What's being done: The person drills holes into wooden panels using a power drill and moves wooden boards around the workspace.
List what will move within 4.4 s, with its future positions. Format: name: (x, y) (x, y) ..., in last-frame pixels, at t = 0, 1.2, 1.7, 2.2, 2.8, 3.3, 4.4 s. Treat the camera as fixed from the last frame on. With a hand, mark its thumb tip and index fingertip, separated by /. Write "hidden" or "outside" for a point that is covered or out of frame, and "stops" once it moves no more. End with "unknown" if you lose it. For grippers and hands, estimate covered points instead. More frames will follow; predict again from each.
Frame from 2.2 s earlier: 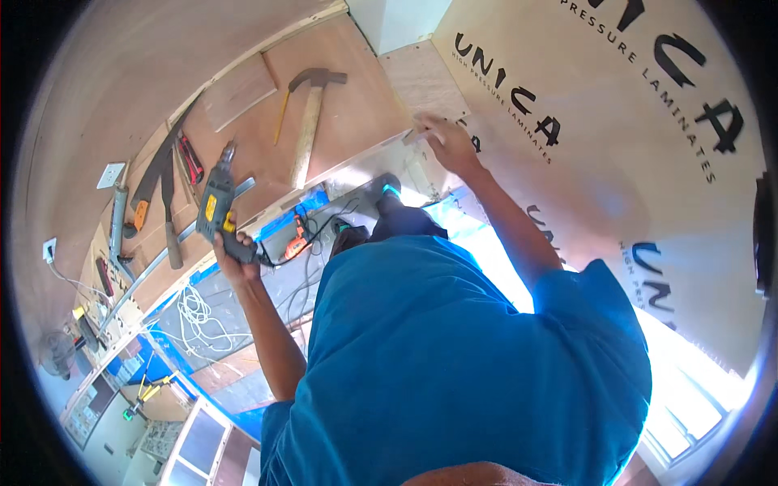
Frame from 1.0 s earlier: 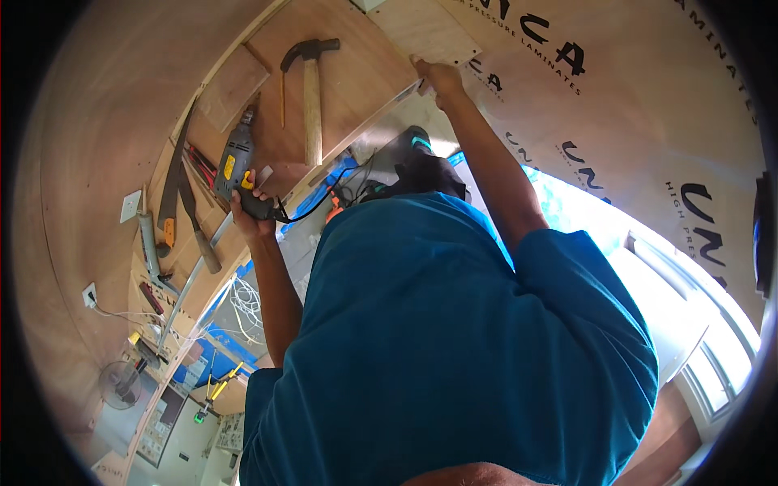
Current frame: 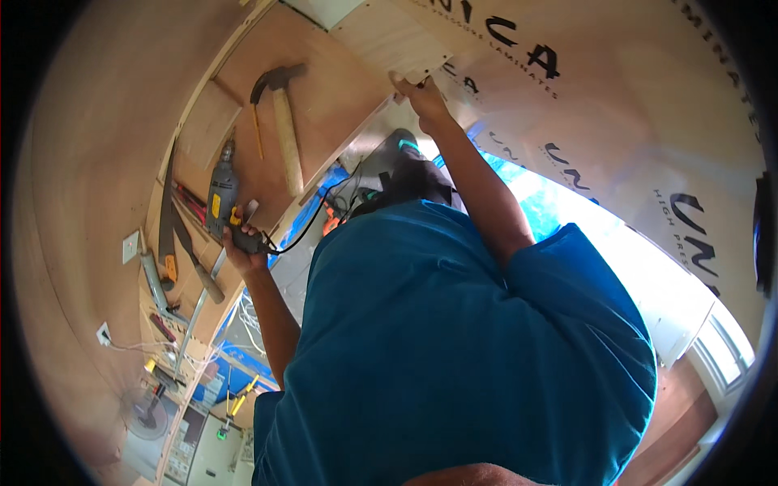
grey and yellow corded power drill: (222, 198) (263, 266) (349, 310) (482, 329) (460, 321) (438, 336) (401, 332)
left hand: (224, 222)/(230, 203) (270, 308)/(274, 282) (362, 329)/(363, 314) (479, 335)/(482, 329) (469, 325)/(471, 322) (447, 334)/(448, 333) (404, 328)/(407, 328)
right hand: (410, 76)/(412, 79) (457, 141)/(457, 141) (401, 63)/(397, 36) (394, 63)/(391, 33) (395, 56)/(392, 27) (405, 51)/(397, 34) (480, 219)/(485, 214)

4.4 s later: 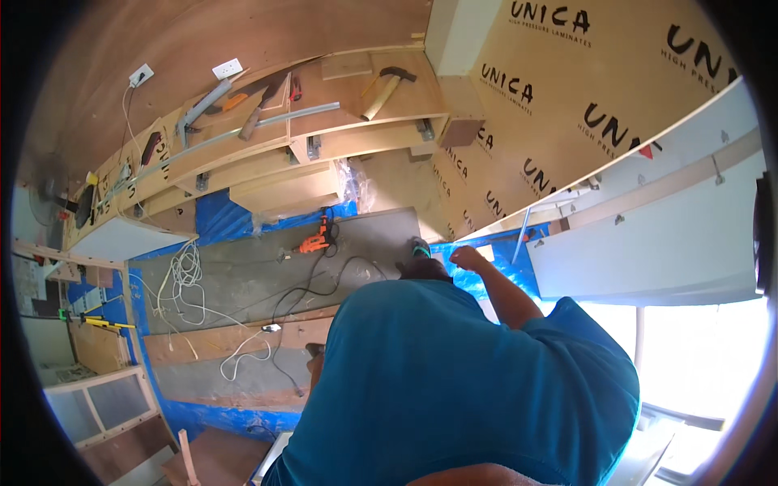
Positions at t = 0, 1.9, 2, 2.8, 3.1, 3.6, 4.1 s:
grey and yellow corded power drill: (315, 350) (309, 344) (307, 338) (305, 124) (330, 97) (337, 82) (335, 88)
left hand: (322, 346)/(323, 351) (319, 349)/(313, 355) (316, 346)/(310, 351) (299, 143)/(302, 140) (322, 110)/(327, 109) (326, 88)/(337, 90) (306, 94)/(300, 102)
right hand: (447, 262)/(452, 263) (429, 266)/(436, 266) (431, 265)/(436, 266) (440, 206)/(444, 207) (451, 186)/(453, 187) (468, 220)/(472, 224) (445, 205)/(444, 205)

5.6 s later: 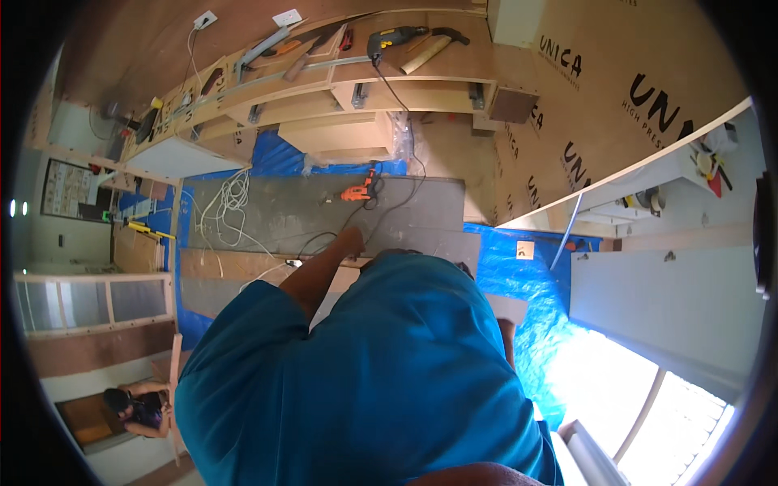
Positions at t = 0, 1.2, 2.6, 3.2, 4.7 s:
small rectangular plywood board: (391, 22) (391, 22) (460, 31) (511, 61) (512, 58)
left hand: (365, 251)/(356, 254) (369, 103)/(369, 109) (427, 36)/(424, 41) (485, 72)/(486, 65) (504, 71)/(504, 63)
right hand: (491, 320)/(491, 321) (488, 181)/(489, 179) (489, 48)/(497, 51) (510, 94)/(526, 94) (504, 83)/(518, 77)

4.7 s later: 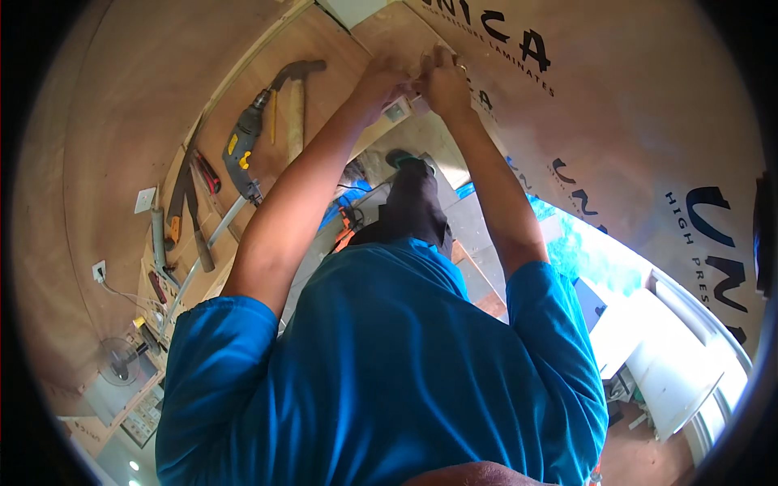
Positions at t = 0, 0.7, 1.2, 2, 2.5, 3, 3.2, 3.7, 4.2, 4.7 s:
left hand: (407, 76)/(395, 54) (420, 79)/(397, 50) (394, 88)/(391, 71) (359, 331)/(363, 334) (315, 281)/(318, 276) (360, 313)/(363, 316) (348, 306)/(351, 306) (335, 286)/(339, 283) (341, 292)/(345, 289) (342, 292)/(347, 290)
right hand: (415, 83)/(426, 60) (432, 80)/(434, 60) (430, 73)/(431, 55) (407, 81)/(429, 43) (398, 75)/(424, 34) (404, 78)/(426, 41) (404, 82)/(427, 42) (404, 79)/(424, 43) (403, 82)/(427, 45) (408, 80)/(431, 43)

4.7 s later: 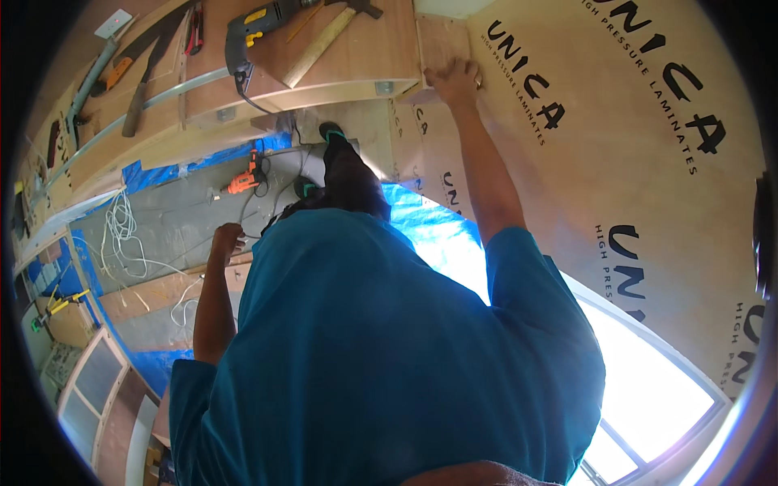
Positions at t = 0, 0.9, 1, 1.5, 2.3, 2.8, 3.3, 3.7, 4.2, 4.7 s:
left hand: (239, 229)/(243, 229) (247, 219)/(250, 219) (251, 217)/(254, 216) (250, 216)/(253, 215) (277, 213)/(279, 212) (286, 235)/(286, 234) (285, 219)/(288, 218) (283, 229)/(284, 228) (289, 237)/(291, 234) (423, 72)/(421, 41)
right hand: (425, 72)/(457, 59) (416, 72)/(457, 60) (419, 72)/(458, 59) (426, 28)/(430, 23) (408, 37)/(422, 17) (411, 33)/(427, 16) (410, 30)/(423, 15) (411, 30)/(423, 16) (415, 29)/(426, 14) (433, 36)/(459, 22)

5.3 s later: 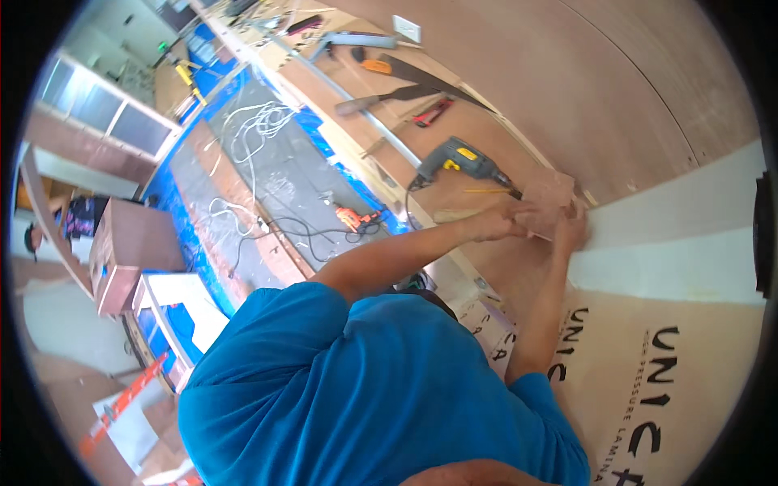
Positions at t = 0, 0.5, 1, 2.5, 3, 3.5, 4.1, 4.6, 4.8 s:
left hand: (524, 238)/(531, 214) (377, 230)/(391, 226) (281, 244)/(304, 231) (278, 402)/(286, 403) (273, 421)/(278, 420) (259, 439)/(262, 438) (186, 441)/(189, 440) (171, 435)/(174, 435) (170, 428)/(171, 426)
right hand: (563, 210)/(573, 206) (377, 242)/(371, 229) (288, 293)/(276, 264) (303, 272)/(307, 269) (221, 292)/(224, 291) (185, 380)/(188, 375) (165, 399)/(165, 394) stops

